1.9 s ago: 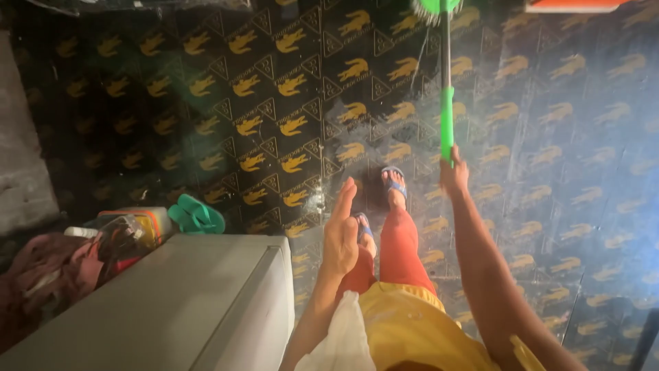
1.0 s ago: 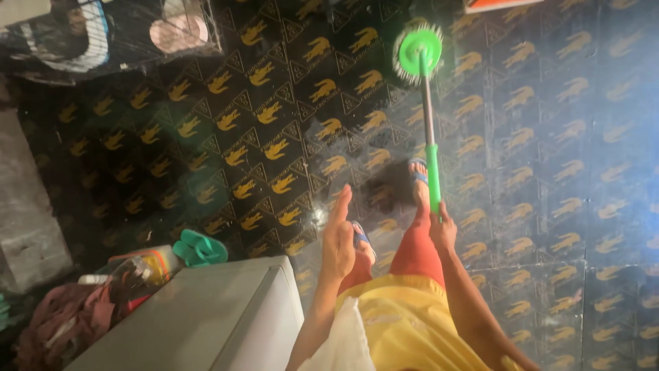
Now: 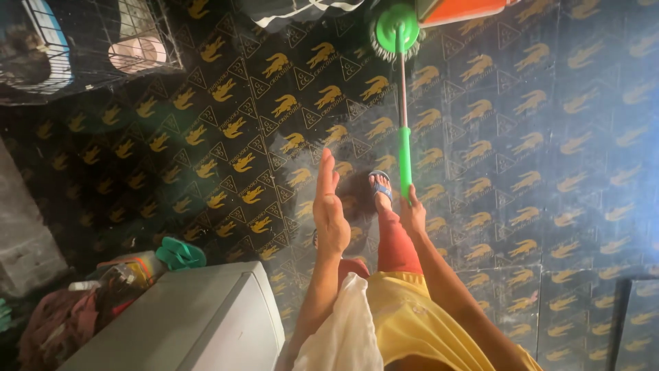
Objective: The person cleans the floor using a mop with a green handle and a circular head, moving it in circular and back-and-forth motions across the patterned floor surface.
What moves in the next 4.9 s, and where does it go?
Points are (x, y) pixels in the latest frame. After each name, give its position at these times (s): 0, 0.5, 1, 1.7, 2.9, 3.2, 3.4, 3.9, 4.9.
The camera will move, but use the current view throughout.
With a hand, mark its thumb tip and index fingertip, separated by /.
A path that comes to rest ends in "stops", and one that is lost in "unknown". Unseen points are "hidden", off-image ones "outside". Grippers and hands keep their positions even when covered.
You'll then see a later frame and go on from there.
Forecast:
green-handled mop with round head: (404, 117) (406, 110) (393, 100) outside outside (411, 10) (406, 48) (411, 101) (433, 141)
left hand: (327, 198)/(329, 157) (351, 193)/(347, 152) (360, 175)/(359, 138) (383, 133)/(380, 99) (365, 142)/(359, 111) (364, 152)/(360, 122) (365, 158)/(361, 130) (369, 169)/(368, 138) (304, 223)/(304, 187)
right hand: (402, 199)/(411, 187) (418, 200)/(424, 183) (415, 166)/(408, 154) (418, 36)/(422, 27) (429, 26)/(425, 19) (422, 77)/(424, 65) (415, 127)/(420, 114) (420, 186)/(425, 174) (451, 204)/(451, 191)

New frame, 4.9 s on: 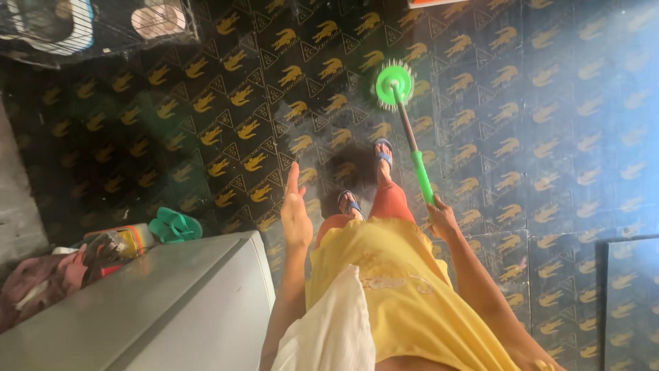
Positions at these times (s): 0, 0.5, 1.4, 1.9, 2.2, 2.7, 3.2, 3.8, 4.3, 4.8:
green-handled mop with round head: (414, 146) (424, 132) (437, 118) (444, 136) (444, 159) (435, 140) (425, 89) (419, 146) (432, 184) (422, 147)
left hand: (290, 193)/(293, 166) (276, 217)/(273, 186) (390, 216)/(373, 178) (385, 208)/(376, 174) (392, 210)/(380, 176) (385, 218)/(371, 178) (372, 219)/(358, 186) (363, 215)/(355, 180) (363, 231)/(359, 193) (343, 214)/(338, 180)
right hand: (428, 204)/(430, 193) (442, 184)/(443, 168) (453, 164)/(453, 161) (467, 196)/(470, 188) (465, 220)/(471, 202) (456, 196)/(458, 180) (439, 128)/(441, 122) (438, 198)/(437, 182) (456, 246)/(455, 228) (444, 203)/(445, 187)

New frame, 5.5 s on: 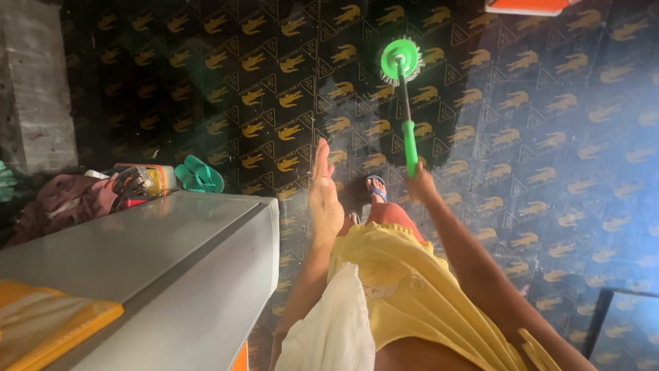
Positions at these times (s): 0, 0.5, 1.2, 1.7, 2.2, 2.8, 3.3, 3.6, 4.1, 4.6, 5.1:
green-handled mop with round head: (408, 120) (407, 181) (381, 130) (369, 131) (360, 160) (359, 186) (355, 186) (352, 169) (345, 143) (340, 185) (332, 183)
left hand: (322, 178)/(324, 144) (332, 180)/(333, 150) (368, 161)/(366, 154) (371, 176)/(358, 162) (362, 201)/(348, 188) (364, 225)/(363, 224) (362, 223)/(352, 214) (358, 207)/(351, 202) (352, 178)/(346, 174) (345, 231)/(333, 222) (339, 225)/(331, 211)
right hand: (408, 177)/(420, 160) (420, 251)/(424, 230) (385, 186)/(380, 177) (446, 189)/(448, 155) (466, 194)/(463, 155) (471, 185)/(477, 148) (452, 194)/(457, 157) (428, 201)/(435, 163) (418, 202)/(428, 164) (397, 220)/(401, 177) (382, 231)/(388, 192)

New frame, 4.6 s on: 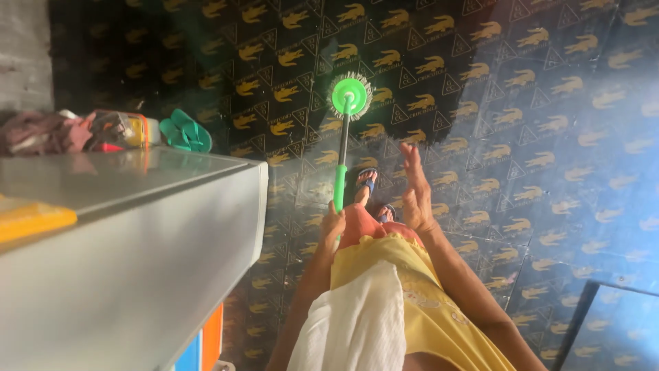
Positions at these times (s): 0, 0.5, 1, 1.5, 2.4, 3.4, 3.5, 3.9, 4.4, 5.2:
green-handled mop with round head: (342, 163) (334, 160) (327, 110) (321, 148) (311, 175) (286, 175) (284, 194) (281, 201) (277, 114) (290, 176)
left hand: (342, 210)/(331, 200) (337, 204)/(329, 190) (333, 150)/(320, 141) (321, 195)/(310, 184) (312, 220)/(301, 209) (286, 222)/(274, 207) (281, 246)/(271, 231) (281, 251)/(269, 238) (277, 149)/(271, 140) (289, 225)/(278, 211)
right hand: (407, 190)/(416, 147) (389, 203)/(398, 164) (358, 204)/(376, 169) (358, 211)/(372, 175) (344, 225)/(361, 189) (355, 192)/(363, 149) (359, 182)/(367, 137) (354, 169)/(365, 126) (337, 196)/(357, 155) (360, 191)/(374, 150)

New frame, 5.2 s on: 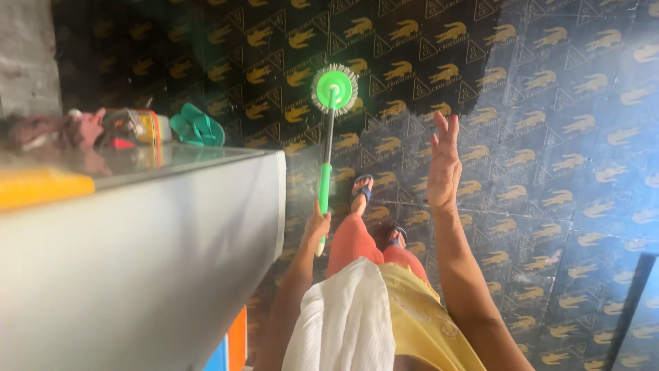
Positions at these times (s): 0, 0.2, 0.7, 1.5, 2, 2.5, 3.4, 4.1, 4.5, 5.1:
green-handled mop with round head: (326, 162) (329, 186) (336, 198) (350, 123) (371, 172) (379, 195) (394, 105) (415, 192) (420, 202) (445, 146)
left hand: (329, 214)/(315, 199) (332, 248)/(322, 226) (335, 260)/(323, 230) (352, 170)/(337, 155) (371, 224)/(357, 205) (380, 250)/(363, 228) (392, 153)/(375, 134) (420, 238)/(405, 218) (443, 252)/(421, 228) (452, 201)/(431, 176)
right hand: (452, 161)/(456, 118) (465, 171)/(465, 125) (473, 173)/(477, 123) (481, 179)/(487, 132) (520, 174)/(514, 132) (541, 186)/(531, 140) (582, 144)/(574, 99) outside/(644, 127) (654, 172)/(640, 124) (656, 162)/(640, 117)

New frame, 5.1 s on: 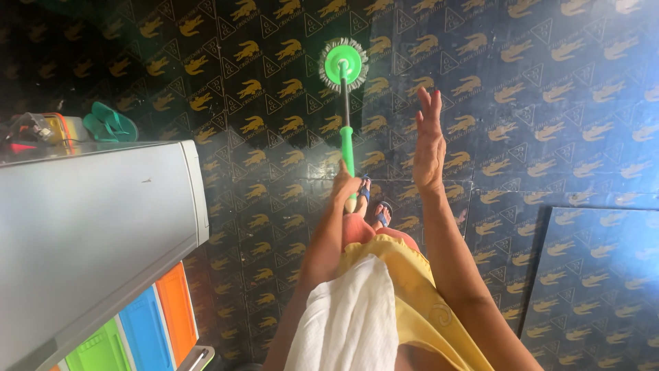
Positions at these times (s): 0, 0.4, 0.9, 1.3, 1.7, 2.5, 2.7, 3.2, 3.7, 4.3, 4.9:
green-handled mop with round head: (346, 127) (360, 162) (359, 163) (362, 108) (371, 138) (381, 186) (379, 161) (373, 79) (378, 18) (384, 115) (390, 17)
left hand: (358, 180)/(339, 157) (360, 232)/(346, 210) (368, 225)/(354, 203) (371, 159)/(356, 143) (376, 195)/(360, 175) (392, 239)/(374, 217) (386, 212)/(373, 191) (384, 122)/(369, 113) (384, 74)/(365, 63) (394, 170)/(379, 160) (402, 70)/(382, 57)
right hand: (437, 134)/(440, 91) (432, 141)/(434, 101) (489, 124)/(493, 79) (452, 159)/(455, 114) (453, 177)/(456, 134) (481, 212)/(475, 165) (481, 204)/(476, 156) (499, 132)/(496, 90) (492, 108)/(493, 72) (497, 110)/(489, 74) (552, 79)/(545, 35)

